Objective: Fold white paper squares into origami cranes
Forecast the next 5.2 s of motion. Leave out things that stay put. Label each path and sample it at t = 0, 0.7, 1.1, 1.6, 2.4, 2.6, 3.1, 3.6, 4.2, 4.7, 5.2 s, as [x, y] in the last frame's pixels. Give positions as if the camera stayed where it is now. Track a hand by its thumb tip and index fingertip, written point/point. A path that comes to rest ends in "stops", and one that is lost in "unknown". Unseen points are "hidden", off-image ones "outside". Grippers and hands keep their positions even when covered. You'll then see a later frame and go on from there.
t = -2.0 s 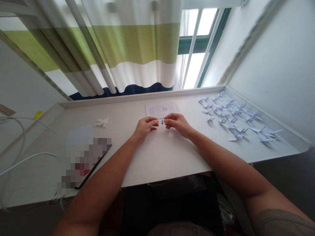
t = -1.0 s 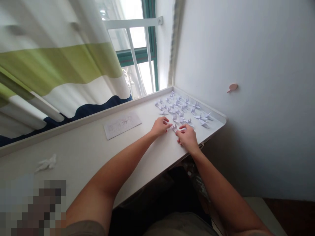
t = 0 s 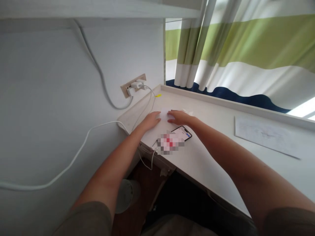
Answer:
white paper square: [164, 119] [166, 120] [192, 110] [271, 137] [269, 147] [275, 154] [270, 155] [272, 156] [271, 154] [272, 155] [275, 156]
left hand: [160, 119]/[162, 115] [163, 120]/[164, 122] [192, 104]/[190, 104] [277, 137]/[259, 134] [274, 148]/[268, 135] [281, 155]/[273, 140] [287, 153]/[267, 151] [291, 154]/[266, 152] [292, 153]/[266, 151] [292, 153]/[265, 152] [295, 158]/[274, 158]
right hand: [169, 121]/[166, 115] [168, 119]/[167, 119] [196, 108]/[194, 112] [282, 139]/[277, 143] [291, 149]/[289, 147] [284, 153]/[276, 151] [289, 149]/[277, 152] [292, 150]/[282, 154] [297, 150]/[278, 153] [296, 148]/[279, 152] [302, 148]/[285, 153]

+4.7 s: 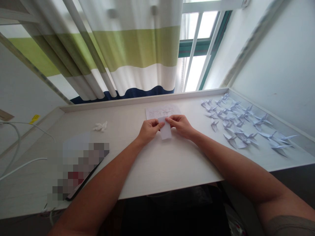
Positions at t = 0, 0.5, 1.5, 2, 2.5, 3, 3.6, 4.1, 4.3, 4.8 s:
white paper square: [165, 128] [166, 128] [164, 122] [158, 119] [159, 124] [164, 127] [162, 121] [164, 123] [164, 123] [166, 127]
left hand: [167, 122]/[161, 129] [169, 124]/[167, 130] [164, 121]/[161, 129] [160, 117]/[158, 126] [167, 121]/[159, 127] [164, 118]/[157, 125] [163, 120]/[160, 122] [154, 117]/[159, 120] [161, 120]/[159, 118] [166, 122]/[161, 120]
right hand: [165, 118]/[166, 124] [166, 116]/[168, 123] [164, 118]/[169, 130] [162, 120]/[174, 131] [159, 126]/[159, 126] [164, 120]/[164, 120] [166, 121]/[167, 122] [171, 113]/[169, 119] [166, 119]/[170, 119] [165, 122]/[166, 124]

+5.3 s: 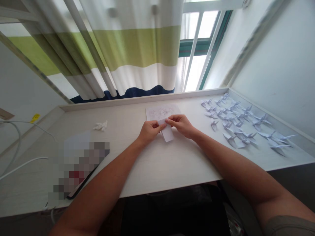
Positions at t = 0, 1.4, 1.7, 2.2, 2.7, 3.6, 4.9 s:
white paper square: [166, 130] [164, 127] [166, 124] [163, 122] [158, 119] [164, 121] [163, 119]
left hand: [167, 125]/[161, 131] [165, 118]/[162, 129] [169, 122]/[163, 131] [166, 119]/[161, 129] [162, 116]/[158, 126] [161, 116]/[156, 121] [159, 115]/[159, 119]
right hand: [165, 120]/[166, 124] [164, 118]/[172, 129] [166, 116]/[175, 129] [164, 119]/[171, 132] [161, 122]/[172, 134] [167, 117]/[169, 123] [167, 119]/[165, 119]

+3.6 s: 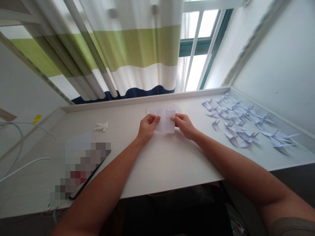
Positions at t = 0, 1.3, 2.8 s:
left hand: [162, 116]/[157, 121] [160, 115]/[159, 119] [163, 125]/[154, 123]
right hand: [168, 117]/[170, 123] [168, 119]/[166, 119] [168, 124]/[169, 120]

